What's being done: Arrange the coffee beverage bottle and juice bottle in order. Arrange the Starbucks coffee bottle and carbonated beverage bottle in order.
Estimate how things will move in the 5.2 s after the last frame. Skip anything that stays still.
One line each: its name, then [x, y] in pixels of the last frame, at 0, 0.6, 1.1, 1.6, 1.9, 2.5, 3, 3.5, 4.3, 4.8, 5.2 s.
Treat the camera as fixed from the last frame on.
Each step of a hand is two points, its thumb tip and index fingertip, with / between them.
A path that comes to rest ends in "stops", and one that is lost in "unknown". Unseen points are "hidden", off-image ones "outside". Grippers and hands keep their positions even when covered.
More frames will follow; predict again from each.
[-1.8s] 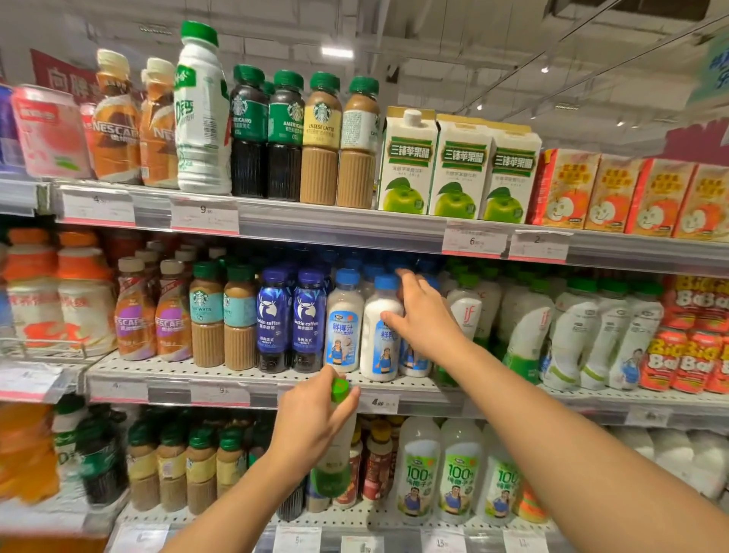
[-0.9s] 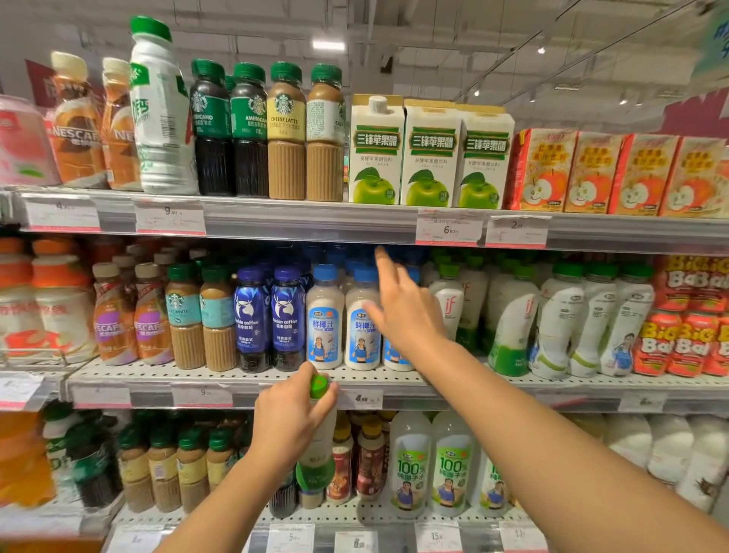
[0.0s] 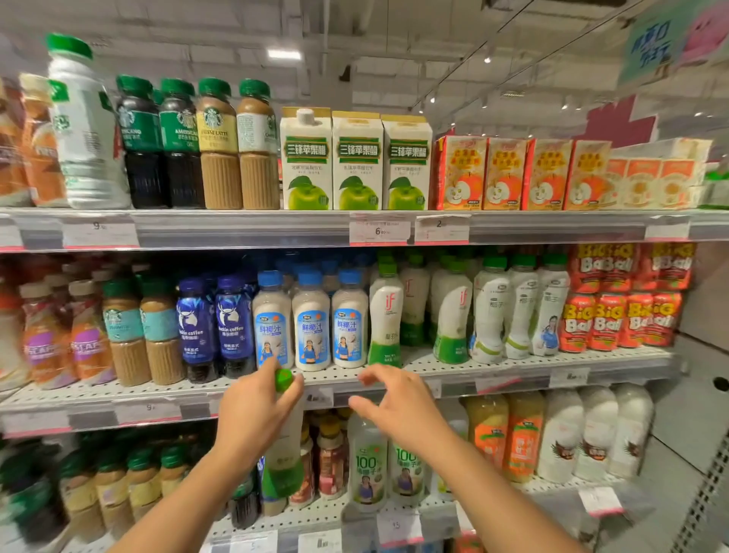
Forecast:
green-capped white 'if' coconut water bottle: [282, 437] [448, 329] [427, 318] [424, 316] [418, 315] stops
dark Starbucks Americano bottle: [244, 499] [244, 499] [244, 499] [244, 499] [244, 499] [244, 499] [244, 499] [244, 499] [244, 499] [244, 499] [224, 487]
left hand: [301, 373]/[283, 386] [411, 361]/[401, 342] [387, 412]/[389, 377] [401, 418]/[392, 367] [413, 409]/[398, 359] [416, 414]/[397, 361] [421, 413]/[396, 359] [418, 417]/[399, 362] [243, 538]/[245, 502] [166, 472]/[177, 410] [162, 472]/[175, 412]
right hand: [348, 397]/[355, 374] [423, 364]/[457, 351] [413, 352]/[441, 334] [411, 361]/[441, 361] [408, 364]/[441, 364] [428, 355]/[442, 352] [446, 347]/[472, 351] [455, 387]/[459, 360] [329, 437]/[329, 405] [246, 469]/[248, 424] [228, 475]/[244, 433]

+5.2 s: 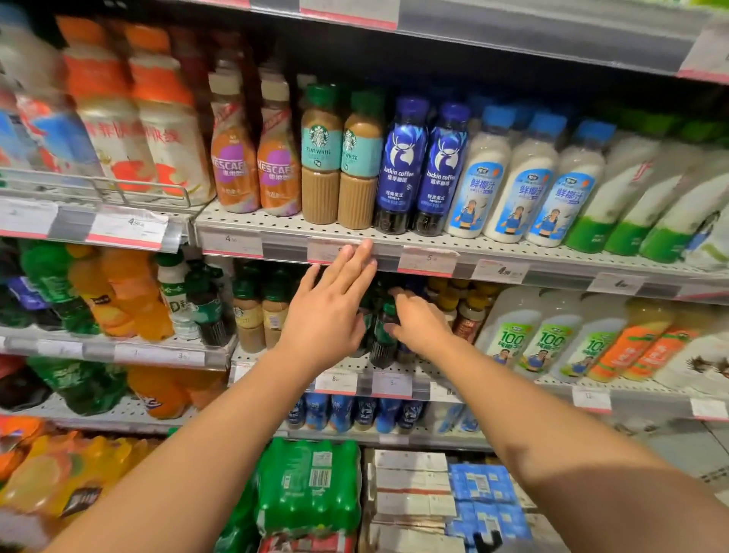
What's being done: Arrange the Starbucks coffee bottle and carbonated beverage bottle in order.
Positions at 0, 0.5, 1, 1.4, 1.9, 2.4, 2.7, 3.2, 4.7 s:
dark Starbucks Americano bottle: [385, 335] [400, 343] [482, 274] [627, 68] [608, 79] [598, 75] [609, 60] outside outside
Starbucks latte bottle with white label: outside outside outside outside outside outside outside [478, 29] [479, 32]
left hand: [358, 315]/[368, 260] [367, 320]/[372, 259] [466, 137]/[463, 130] outside outside outside outside outside outside
right hand: [385, 326]/[395, 291] [396, 342]/[408, 314] [494, 241]/[512, 232] outside outside outside outside outside outside

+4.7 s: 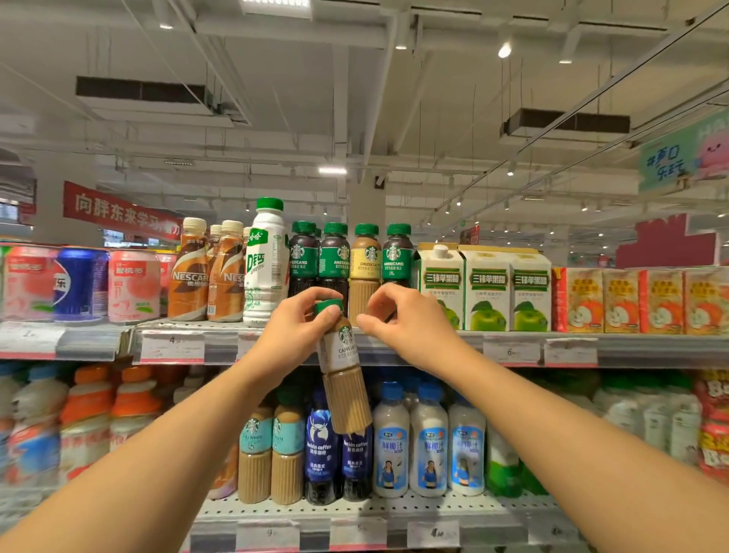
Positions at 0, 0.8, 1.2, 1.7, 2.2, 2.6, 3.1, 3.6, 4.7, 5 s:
dark Starbucks Americano bottle: outside outside outside outside outside outside outside outside [395, 527] [409, 515]
Starbucks latte bottle with white label: [342, 367] [364, 497] outside outside outside outside outside outside outside outside
left hand: [338, 305]/[344, 295] [327, 422]/[331, 418] outside outside outside outside outside outside [358, 444]/[362, 435] [372, 285]/[377, 266]
right hand: [355, 318]/[367, 310] [342, 486]/[356, 450] outside outside outside outside outside outside [371, 528]/[391, 483] [385, 526]/[400, 492]

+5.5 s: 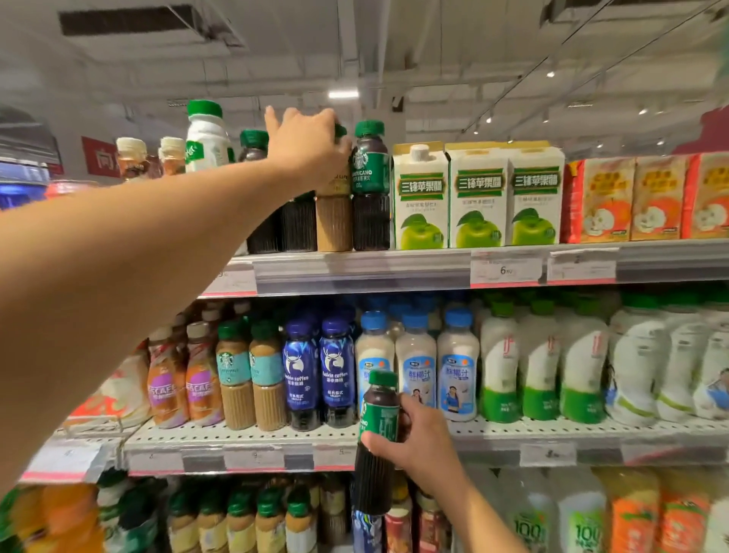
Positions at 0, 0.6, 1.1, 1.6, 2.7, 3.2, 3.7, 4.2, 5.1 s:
dark Starbucks Americano bottle: [377, 442] [377, 441] [377, 437] [379, 437] [341, 186] [338, 187] [333, 190] stops
Starbucks cheese latte bottle with yellow label: [334, 190] [303, 145] [282, 449] [289, 501] [282, 484] [284, 361] [266, 374] stops
left hand: [348, 132]/[331, 133] [321, 83]/[313, 58] [300, 404]/[297, 371] [312, 468]/[316, 423] [304, 448]/[308, 399] [299, 287]/[267, 218] [306, 305]/[272, 236] [301, 304]/[274, 234] [300, 307]/[275, 238]
right hand: [362, 441]/[378, 418] [361, 438]/[377, 421] [355, 435]/[375, 414] [358, 437]/[374, 415] [304, 175]/[346, 153] [314, 224]/[351, 182] [315, 225]/[348, 194] [327, 219]/[338, 221] [371, 215]/[406, 230]

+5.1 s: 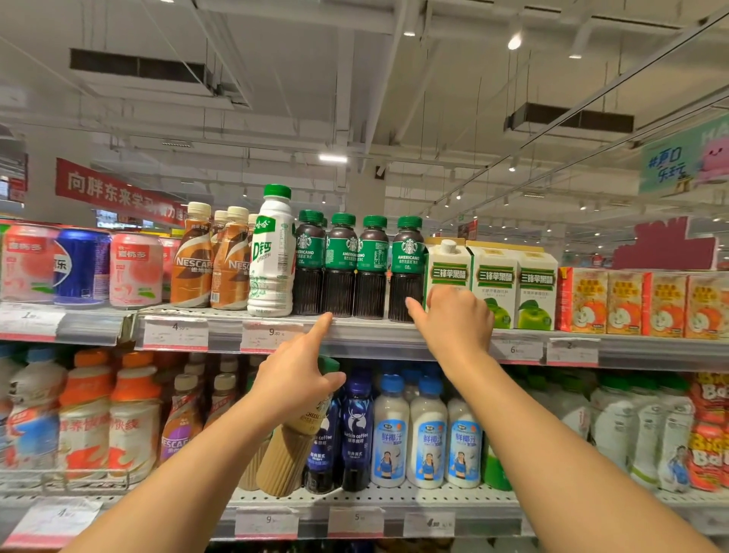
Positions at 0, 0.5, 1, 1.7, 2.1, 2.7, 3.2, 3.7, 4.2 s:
Starbucks cheese latte bottle with yellow label: [297, 428] [295, 431] [295, 432] [293, 431] [329, 457] outside outside outside outside
left hand: [344, 369]/[326, 304] [344, 369]/[326, 302] [344, 369]/[326, 301] [343, 372]/[327, 304] [365, 399]/[321, 320] outside outside outside outside
right hand: [410, 294]/[436, 308] [399, 296]/[420, 305] [374, 300]/[393, 305] [397, 295]/[410, 304] [342, 465]/[357, 443] outside outside outside outside

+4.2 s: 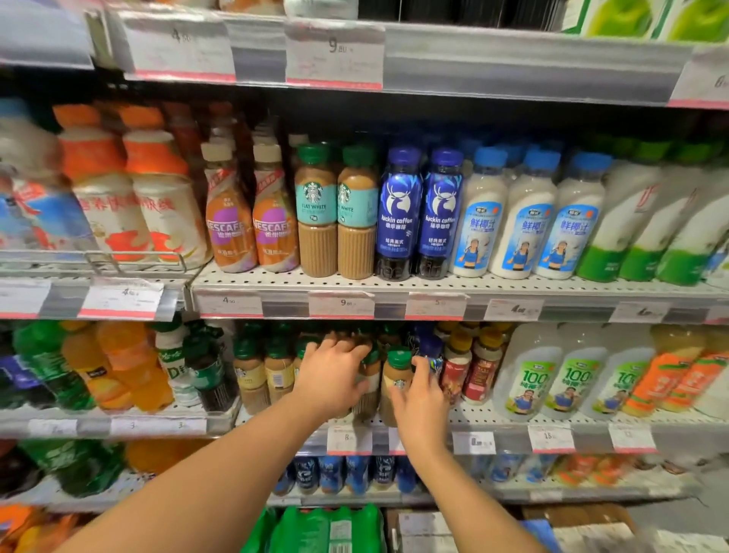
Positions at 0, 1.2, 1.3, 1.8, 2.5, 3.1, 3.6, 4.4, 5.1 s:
blue drink bottle with yellow cap: [408, 474] [408, 474] [408, 474] [408, 474] [420, 481] [426, 519] [427, 520] [332, 503] [304, 469]
dark blue drink bottle with blue cap: [306, 474] [306, 474] [306, 474] [306, 474] [306, 474] [308, 473] [310, 473] [212, 532] [210, 529]
left hand: [370, 377]/[368, 339] [370, 497]/[380, 482] [361, 517]/[371, 494] [336, 531]/[342, 485] [314, 517]/[316, 473] [314, 472]/[310, 460] [304, 482]/[306, 462] [220, 537]/[207, 508] [232, 532]/[221, 510]
right hand: [388, 388]/[410, 363] [429, 496]/[424, 477] [432, 495]/[431, 470] [411, 465]/[418, 466] [429, 487]/[431, 472] [430, 502]/[433, 490] [435, 509]/[435, 504] [339, 507]/[344, 489] [306, 467]/[301, 467]

